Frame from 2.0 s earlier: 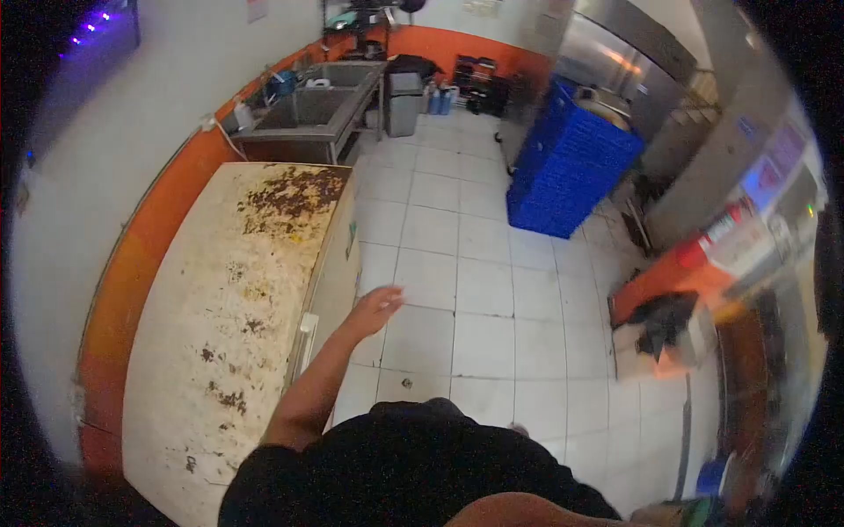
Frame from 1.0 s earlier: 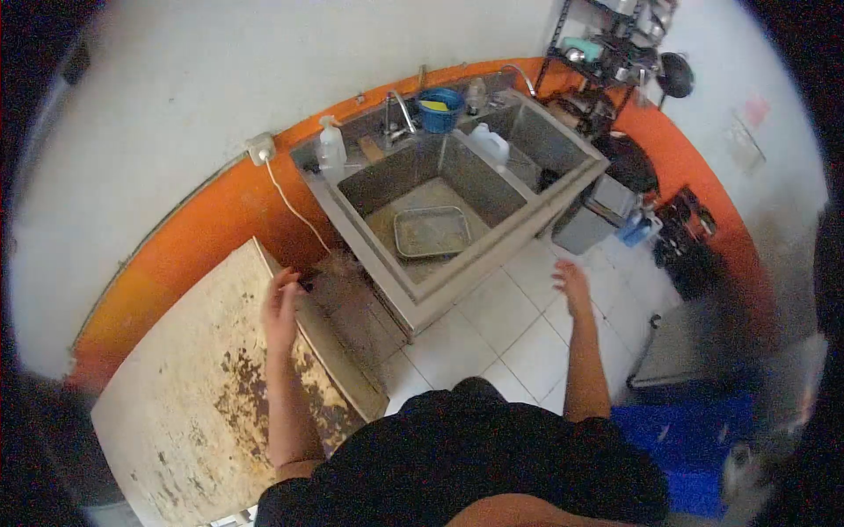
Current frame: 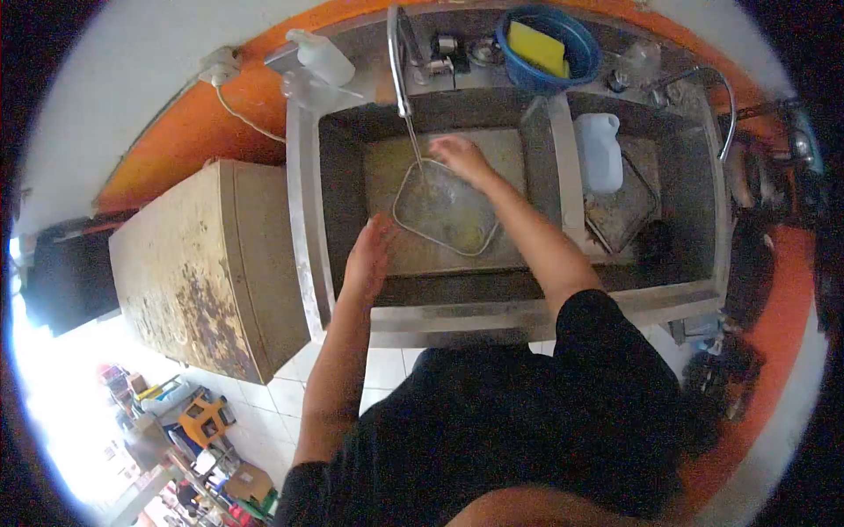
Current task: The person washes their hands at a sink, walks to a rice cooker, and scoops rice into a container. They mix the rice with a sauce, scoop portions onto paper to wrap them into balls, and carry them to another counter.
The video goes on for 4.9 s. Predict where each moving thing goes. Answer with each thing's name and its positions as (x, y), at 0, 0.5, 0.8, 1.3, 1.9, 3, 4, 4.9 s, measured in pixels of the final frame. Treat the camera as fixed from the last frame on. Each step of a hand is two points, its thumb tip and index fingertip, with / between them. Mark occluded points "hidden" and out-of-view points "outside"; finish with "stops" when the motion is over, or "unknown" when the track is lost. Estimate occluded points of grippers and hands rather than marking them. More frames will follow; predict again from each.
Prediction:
yellow sponge: (537, 49) (537, 49) (537, 49) (537, 49) (519, 52) (514, 78) (550, 45) hidden
left hand: (367, 219)/(382, 214) (419, 155)/(439, 150) (430, 169)/(444, 162) (405, 160)/(418, 158) (444, 176)/(449, 181) (499, 130)/(492, 125) (414, 158)/(434, 151) (354, 163)/(382, 186)
right hand: (433, 140)/(431, 145) (421, 155)/(417, 150) (428, 158)/(427, 151) (423, 163)/(416, 151) (515, 46)/(515, 43) (515, 66)/(519, 65) (413, 156)/(415, 170) outside

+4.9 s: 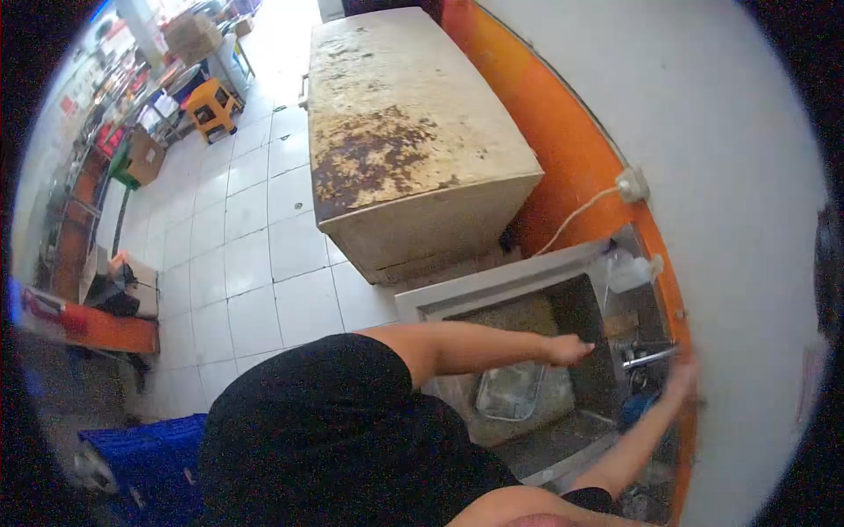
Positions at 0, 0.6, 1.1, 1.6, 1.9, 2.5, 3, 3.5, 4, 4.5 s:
left hand: (592, 339)/(573, 359) (229, 269)/(226, 263) (213, 263)/(210, 263) (198, 211)/(198, 218) (201, 117)/(199, 124) (236, 86)/(234, 91) (251, 15)/(250, 20) (228, 9)/(230, 11) (221, 27)/(219, 29) (201, 36)/(201, 39)
right hand: (699, 355)/(694, 345) (401, 275)/(418, 259) (291, 81)/(294, 85) (218, 115)/(221, 116) (258, 94)/(265, 96) (257, 22)/(259, 25) (288, 19)/(291, 20) outside (262, 21)/(261, 22) (218, 28)/(220, 30)

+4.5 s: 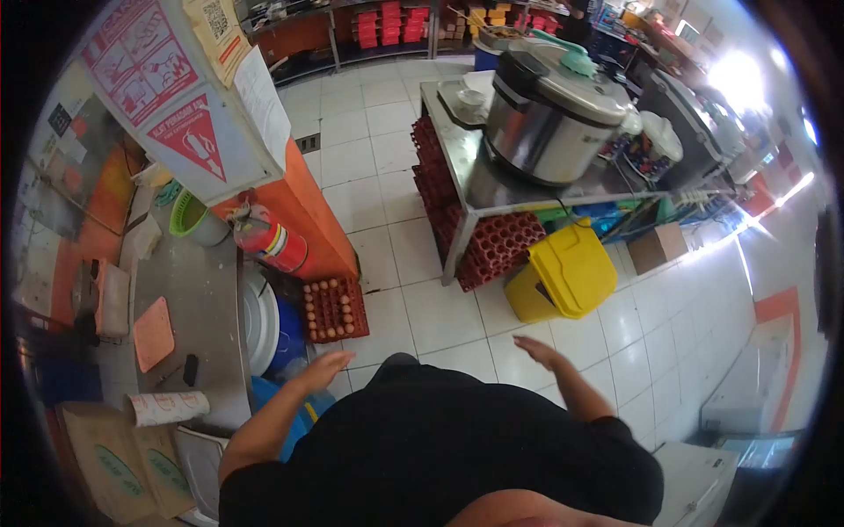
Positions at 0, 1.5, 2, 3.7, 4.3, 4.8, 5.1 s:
large steel rice cooker lid: (563, 82) hidden hidden (430, 121) (497, 23) stops
teal rice scoop: (575, 59) hidden hidden hidden (607, 60) (583, 130) (566, 110)
left hand: (348, 362)/(350, 359) (319, 109)/(313, 113) (395, 69)/(390, 69) (586, 74)/(585, 77) (571, 71)/(586, 81) (558, 65)/(590, 80) (556, 66)/(590, 80)
right hand: (519, 343)/(520, 340) (394, 72)/(397, 82) (439, 65)/(439, 71) outside (579, 38)/(584, 37) (574, 116)/(569, 121) (558, 95)/(549, 96)

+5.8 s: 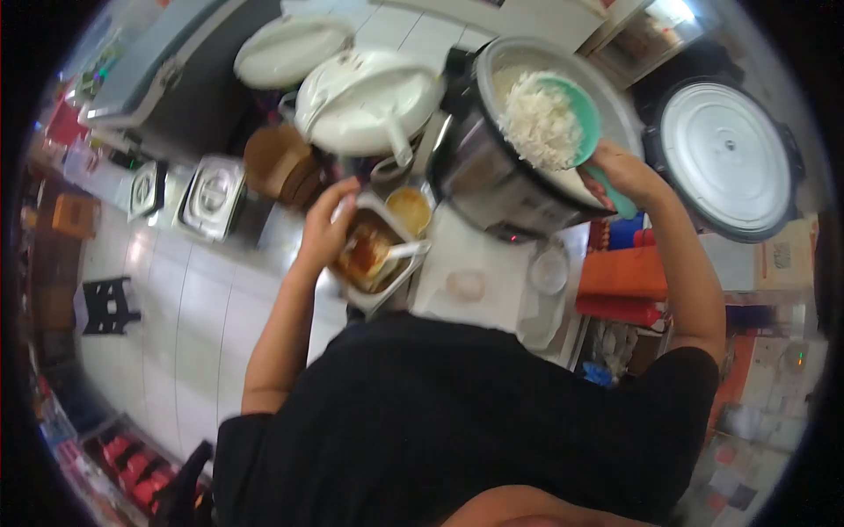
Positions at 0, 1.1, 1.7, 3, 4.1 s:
teal rice scoop: (564, 125) (561, 122) (536, 122) (561, 125) (523, 160)
open steel mixing container: (371, 252) (363, 245) (358, 237) (358, 237) (361, 250)
left hand: (356, 201)/(360, 187) (308, 182)/(335, 182) (489, 201)/(479, 154) (463, 193)/(469, 167) (308, 215)/(325, 208)
right hand: (576, 157)/(566, 171) (557, 148)/(563, 121) (553, 137)/(561, 135) (577, 158)/(579, 166) (522, 196)/(528, 185)

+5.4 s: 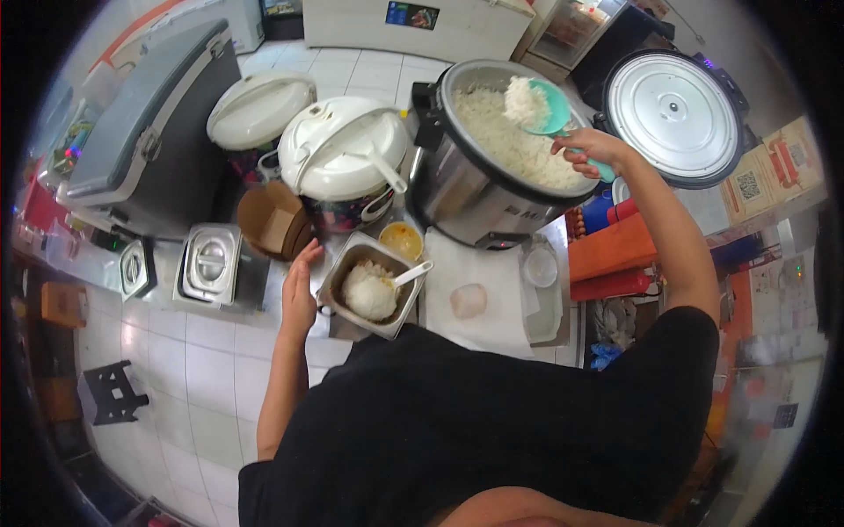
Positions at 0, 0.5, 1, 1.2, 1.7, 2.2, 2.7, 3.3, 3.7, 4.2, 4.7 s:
large steel rice cooker lid: (674, 115) (674, 115) (674, 115) (673, 115) (647, 112) (544, 132) (521, 127) stops
teal rice scoop: (546, 111) (392, 273) (709, 147) (747, 154) (699, 118) (566, 97) (566, 113) stops
white plastic mixing spoon: (409, 275) (409, 275) (409, 275) (409, 275) (409, 275) (409, 275) (406, 276) (388, 291) (386, 279) (389, 281) (390, 266)
right hand: (557, 140)/(552, 157) (426, 288)/(421, 268) (684, 176)/(693, 179) (728, 169)/(738, 181) (678, 134)/(690, 126) (577, 133)/(591, 122) (401, 260)/(416, 245) (392, 299)/(401, 300) (389, 294)/(396, 296) (378, 290)/(394, 288) (379, 285)/(396, 282)

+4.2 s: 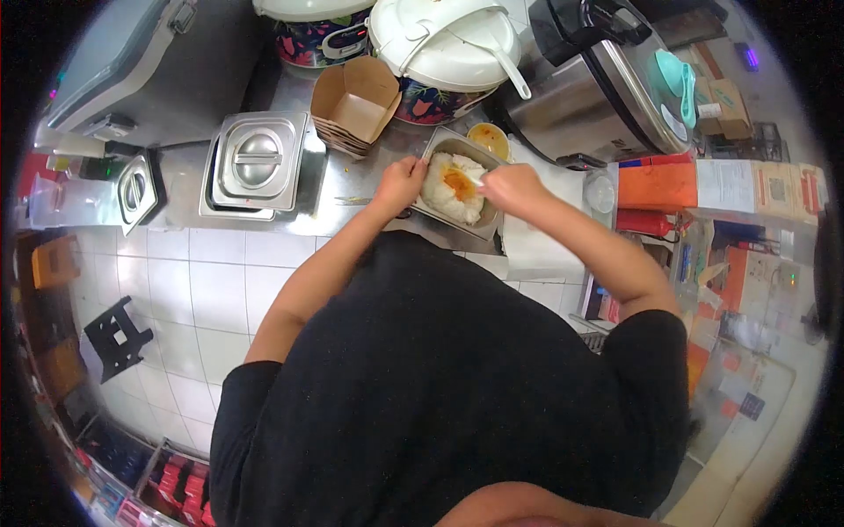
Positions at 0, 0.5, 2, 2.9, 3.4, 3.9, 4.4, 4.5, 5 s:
white plastic mixing spoon: (471, 184) (479, 169) (470, 210) (454, 203) (455, 202) (479, 210) (476, 217) (480, 208) (453, 199)
right hand: (480, 195)/(495, 195) (491, 191)/(507, 190) (481, 207)/(469, 215) (461, 209)/(472, 213) (485, 223)/(487, 221) (486, 216)/(495, 224) (493, 217)/(478, 223) (491, 210)/(477, 215) (467, 213)/(481, 220)

